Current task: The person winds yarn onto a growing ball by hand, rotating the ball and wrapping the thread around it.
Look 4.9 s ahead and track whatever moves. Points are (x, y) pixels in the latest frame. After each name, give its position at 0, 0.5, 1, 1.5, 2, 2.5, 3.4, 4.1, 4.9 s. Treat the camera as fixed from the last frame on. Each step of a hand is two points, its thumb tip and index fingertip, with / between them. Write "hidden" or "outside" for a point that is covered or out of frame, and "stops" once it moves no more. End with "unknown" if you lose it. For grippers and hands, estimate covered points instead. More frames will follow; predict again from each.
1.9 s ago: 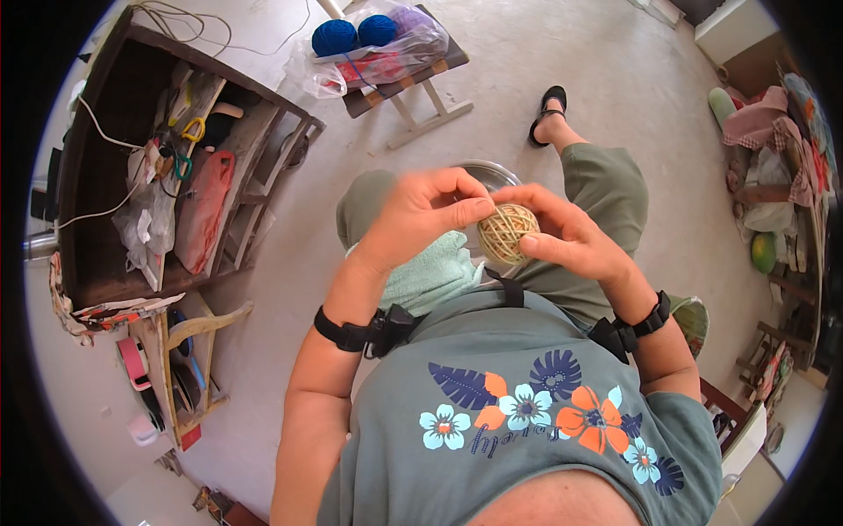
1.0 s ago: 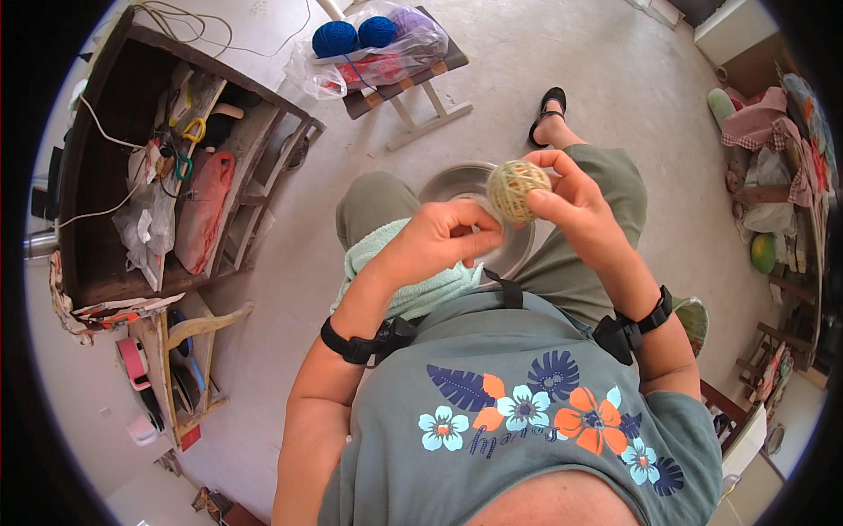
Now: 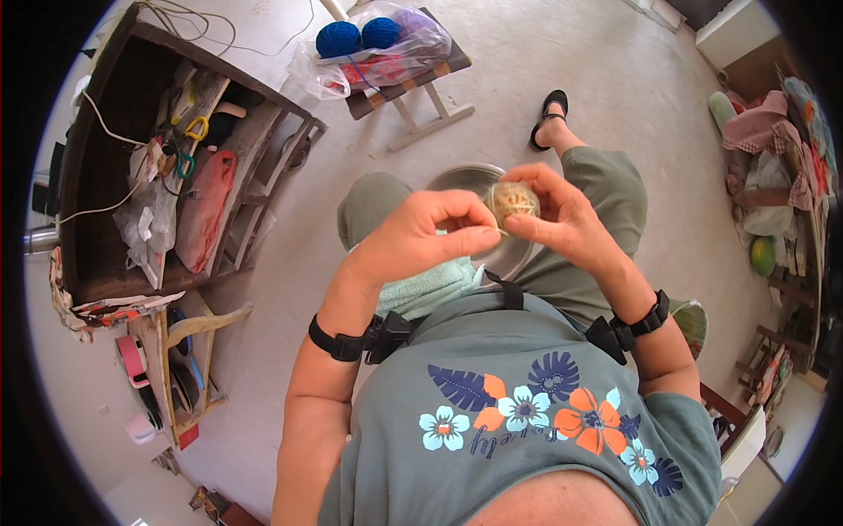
light green yarn ball: (512, 206) (522, 193) (511, 246) (514, 207) (525, 185) (522, 233) (515, 186) (522, 171) (514, 198)
left hand: (489, 243)/(491, 242) (493, 224)/(500, 224) (483, 218)/(488, 217) (490, 240)/(491, 238) (492, 239)/(497, 238) (484, 217)/(488, 212) (491, 249)/(496, 249) (494, 237)/(498, 235) (496, 233)/(496, 230)
right hand: (510, 222)/(503, 186) (548, 197)/(517, 166) (527, 237)/(499, 219) (517, 217)/(509, 183) (541, 191)/(525, 156) (544, 223)/(510, 206) (526, 206)/(522, 159) (531, 185)/(530, 146) (518, 210)/(513, 173)

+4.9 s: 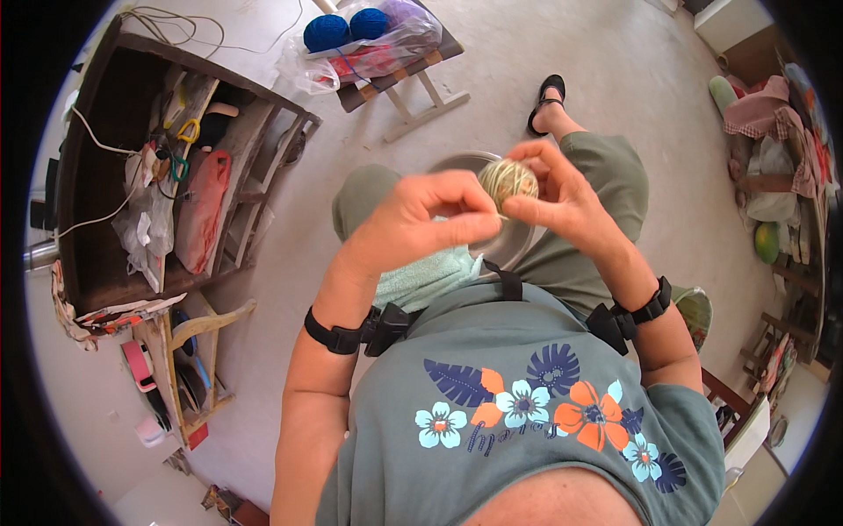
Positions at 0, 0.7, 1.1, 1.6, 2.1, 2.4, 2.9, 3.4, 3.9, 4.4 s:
light green yarn ball: (507, 188) (504, 209) (511, 178) (507, 215) (501, 219) (520, 173) (507, 224) (503, 196) (531, 144) (529, 158)
left hand: (488, 226)/(489, 223) (477, 224)/(481, 225) (484, 222)/(491, 223) (470, 199)/(476, 199) (473, 211)/(474, 210) (479, 206)/(484, 210) (468, 188)/(472, 189) (472, 206)/(473, 204) (498, 222)/(503, 223) (485, 211)/(490, 214)
right hand: (511, 201)/(506, 162) (507, 218)/(499, 172) (530, 191)/(511, 145) (526, 205)/(491, 183) (507, 213)/(487, 187) (544, 178)/(513, 147) (521, 210)/(491, 186) (508, 198)/(502, 168) (546, 149)/(533, 127) (557, 161)/(516, 129)

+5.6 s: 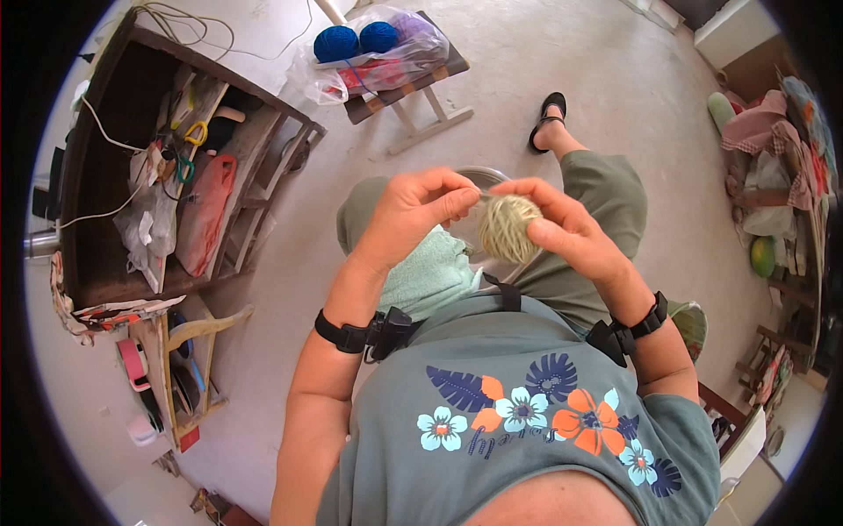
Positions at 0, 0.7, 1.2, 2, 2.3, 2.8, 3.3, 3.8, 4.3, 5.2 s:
light green yarn ball: (510, 229) (510, 224) (509, 243) (507, 219) (505, 202) (518, 182) (514, 209) (513, 243) (507, 222) (533, 193)
left hand: (472, 200)/(476, 203) (478, 205)/(482, 203) (485, 225)/(488, 221) (474, 214)/(482, 210) (492, 259)/(496, 255) (494, 245)/(498, 247) (475, 216)/(479, 215) (477, 217)/(484, 214) (484, 227)/(491, 224) (488, 225)/(492, 228)
right hand: (522, 230)/(495, 199) (526, 229)/(500, 186) (519, 235)/(497, 208) (522, 234)/(497, 189) (511, 219)/(508, 168) (530, 199)/(524, 154) (541, 207)/(506, 184) (524, 231)/(496, 215) (509, 227)/(496, 194) (575, 192)/(525, 161)

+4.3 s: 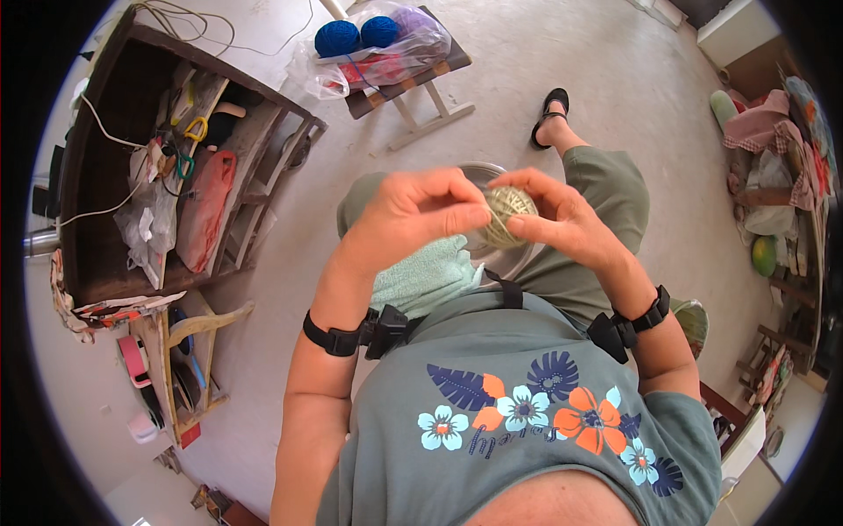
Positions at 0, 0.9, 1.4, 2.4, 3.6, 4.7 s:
light green yarn ball: (506, 217) (533, 187) (511, 229) (506, 188) (514, 183) (533, 188)
left hand: (482, 222)/(490, 219) (487, 220)/(491, 224) (473, 202)/(476, 204) (499, 259)/(504, 256) (496, 245)/(499, 244) (479, 212)/(481, 208)
right hand: (508, 222)/(494, 189) (575, 186)/(524, 154) (538, 217)/(495, 196) (515, 213)/(511, 158) (532, 214)/(520, 151) (560, 200)/(526, 165)

